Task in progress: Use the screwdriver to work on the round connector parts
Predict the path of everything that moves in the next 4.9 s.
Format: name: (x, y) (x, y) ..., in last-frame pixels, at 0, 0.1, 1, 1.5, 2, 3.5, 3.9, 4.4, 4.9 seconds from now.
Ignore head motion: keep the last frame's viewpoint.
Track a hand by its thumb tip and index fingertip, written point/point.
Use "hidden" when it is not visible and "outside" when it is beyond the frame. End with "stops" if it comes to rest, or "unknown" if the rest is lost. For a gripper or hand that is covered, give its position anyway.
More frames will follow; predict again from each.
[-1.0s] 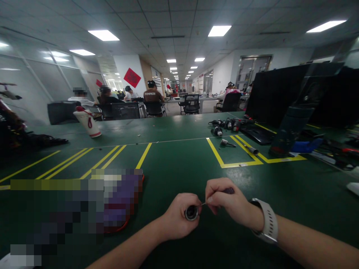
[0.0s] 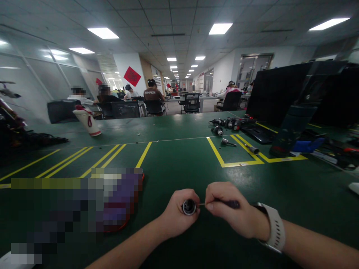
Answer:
purple-handled screwdriver: (220, 203) (220, 204) (219, 211) (219, 209) (220, 200) (199, 202) (228, 152) (241, 150) (271, 144)
round metal connector: (189, 207) (190, 208) (188, 204) (187, 204) (187, 205) (191, 205) (219, 155) (236, 153) (237, 154)
left hand: (199, 212)/(197, 212) (199, 213)/(198, 214) (198, 209)/(195, 210) (197, 208)/(194, 209) (198, 207)/(194, 211) (195, 220)/(200, 182) (186, 197)/(184, 170) (192, 200)/(194, 176) (192, 201)/(195, 177)
right hand: (209, 203)/(216, 217) (209, 204)/(216, 217) (209, 211)/(211, 224) (208, 206)/(213, 220) (209, 201)/(214, 212) (199, 211)/(193, 211) (222, 158)/(222, 155) (239, 157)/(237, 155) (263, 145)/(261, 142)

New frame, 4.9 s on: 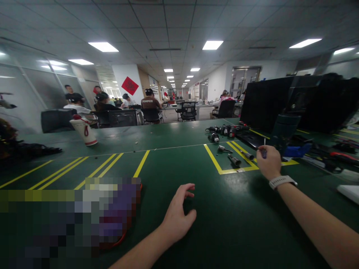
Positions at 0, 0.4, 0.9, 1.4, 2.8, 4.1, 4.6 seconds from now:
purple-handled screwdriver: (264, 150) (256, 153) hidden hidden (209, 189) (251, 152) (251, 151)
round metal connector: (223, 149) (223, 149) hidden hidden (197, 196) (223, 171) (224, 171)
left hand: (192, 210)/(194, 186) (193, 210)/(194, 186) (192, 213)/(196, 188) (191, 215)/(196, 189) (197, 202)/(197, 184) (221, 176)/(225, 167) (213, 188)/(218, 171)

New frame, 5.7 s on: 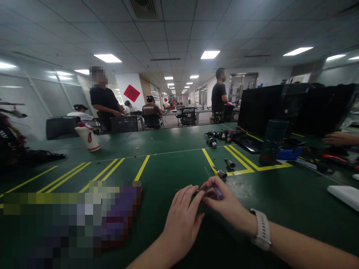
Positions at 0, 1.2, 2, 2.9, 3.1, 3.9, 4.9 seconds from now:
purple-handled screwdriver: (214, 186) (209, 199) (212, 196) (213, 198) (218, 200) (213, 198) (204, 212)
round metal connector: (203, 193) (187, 203) (191, 199) (180, 192) (179, 189) (181, 192) (184, 193)
left hand: (195, 213)/(204, 195) (185, 206)/(194, 207) (197, 218)/(200, 218) (177, 194)/(185, 188) (179, 194)/(181, 184) (182, 202)/(184, 185) (186, 199)/(187, 186)
right hand: (202, 199)/(208, 189) (204, 210)/(202, 205) (208, 205)/(204, 200) (206, 193)/(201, 201) (207, 192)/(207, 205) (205, 196)/(207, 205) (201, 218)/(194, 214)

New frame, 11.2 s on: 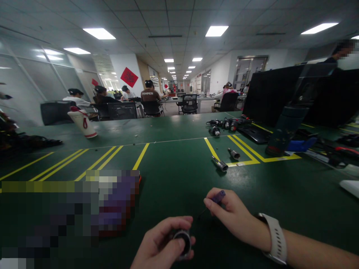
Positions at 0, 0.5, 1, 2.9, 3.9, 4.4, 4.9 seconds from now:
purple-handled screwdriver: (214, 202) (214, 203) (213, 205) outside (213, 214) (210, 207) (219, 251)
round metal connector: hidden hidden hidden (154, 199) (168, 213) (179, 218) (181, 224)
right hand: (204, 199)/(207, 209) (205, 201)/(208, 211) (204, 203)/(206, 213) outside (203, 220)/(208, 232) (205, 196)/(206, 209) (209, 261)/(197, 253)

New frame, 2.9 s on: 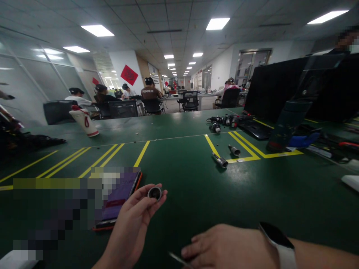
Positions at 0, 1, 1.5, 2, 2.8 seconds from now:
purple-handled screwdriver: (186, 264) (212, 209) (209, 202) (215, 244) (197, 246)
round metal connector: (154, 194) (168, 208) (178, 212) (180, 219) (180, 227)
left hand: (157, 198)/(156, 188) (170, 210)/(171, 198) (178, 216)/(180, 201) (182, 219)/(182, 205) (181, 221)/(186, 212)
right hand: outside (201, 215)/(207, 226) (204, 191)/(204, 204) (206, 253)/(195, 245) outside/(196, 264)

